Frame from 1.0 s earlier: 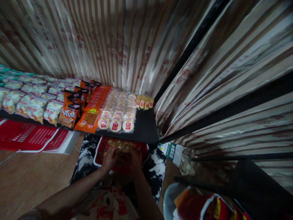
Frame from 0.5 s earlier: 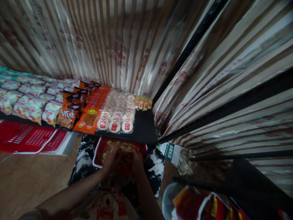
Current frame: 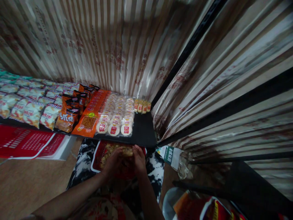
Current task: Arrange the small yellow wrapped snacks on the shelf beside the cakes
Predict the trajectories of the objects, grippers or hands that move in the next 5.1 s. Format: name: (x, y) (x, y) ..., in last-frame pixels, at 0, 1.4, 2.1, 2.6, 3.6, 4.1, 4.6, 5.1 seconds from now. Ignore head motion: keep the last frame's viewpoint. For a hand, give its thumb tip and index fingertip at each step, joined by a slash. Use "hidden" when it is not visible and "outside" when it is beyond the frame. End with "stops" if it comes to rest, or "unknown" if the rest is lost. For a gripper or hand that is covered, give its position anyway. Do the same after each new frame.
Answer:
small yellow wrapped snack: (127, 152) (131, 149) (134, 145) (138, 140) (147, 128) (150, 121) (152, 115) (151, 110)
left hand: (120, 158)/(123, 152) (125, 144)/(126, 144) (133, 143)/(132, 136) (138, 137)/(139, 134) (146, 126)/(146, 123) (145, 121)/(148, 118) (145, 116)/(147, 113) (143, 116)/(146, 114)
right hand: (134, 148)/(135, 145) (137, 147)/(134, 148) (140, 148)/(137, 148) (141, 146)/(139, 142) (146, 132)/(148, 130) (149, 124)/(151, 122) (150, 117)/(155, 116) (151, 113)/(153, 111)

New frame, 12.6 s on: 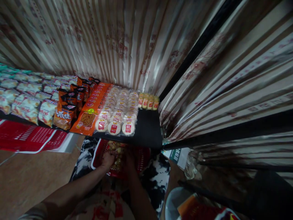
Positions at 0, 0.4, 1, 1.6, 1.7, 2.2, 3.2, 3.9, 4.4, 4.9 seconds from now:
small yellow wrapped snack: hidden (123, 150) (124, 152) (127, 157) (128, 156) (129, 153) (131, 150) (136, 147) (142, 142) (147, 133)
left hand: (116, 153)/(118, 155) (116, 153)/(119, 155) (118, 159)/(121, 153) (121, 161)/(125, 156) (122, 161)/(125, 157) (122, 157)/(124, 154) (129, 151)/(129, 145) (135, 145)/(137, 140) (143, 141)/(145, 137) (142, 136)/(144, 128)

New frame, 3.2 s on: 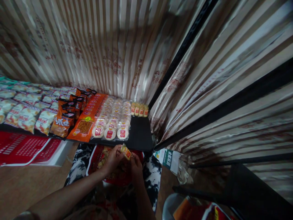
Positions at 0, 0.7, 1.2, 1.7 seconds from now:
small yellow wrapped snack: (126, 152) (130, 149) (136, 144) (139, 136)
left hand: (124, 152)/(124, 148) (130, 146)/(131, 142) (136, 143)/(138, 140) (135, 138)/(137, 132)
right hand: (132, 156)/(131, 153) (128, 156)/(133, 150) (133, 151)/(138, 146) (137, 139)/(140, 136)

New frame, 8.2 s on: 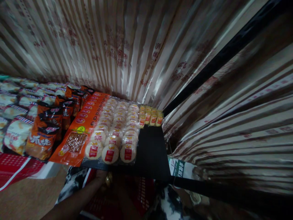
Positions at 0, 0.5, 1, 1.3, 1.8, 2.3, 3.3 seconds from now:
small yellow wrapped snack: hidden hidden hidden (121, 189) (126, 196) (131, 200) (129, 203)

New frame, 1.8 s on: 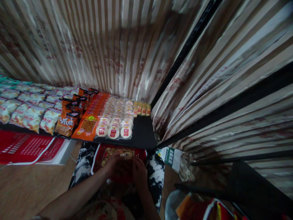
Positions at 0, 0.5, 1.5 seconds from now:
right hand: (135, 162)/(131, 159) (138, 160)/(136, 159) (133, 160)/(133, 151)

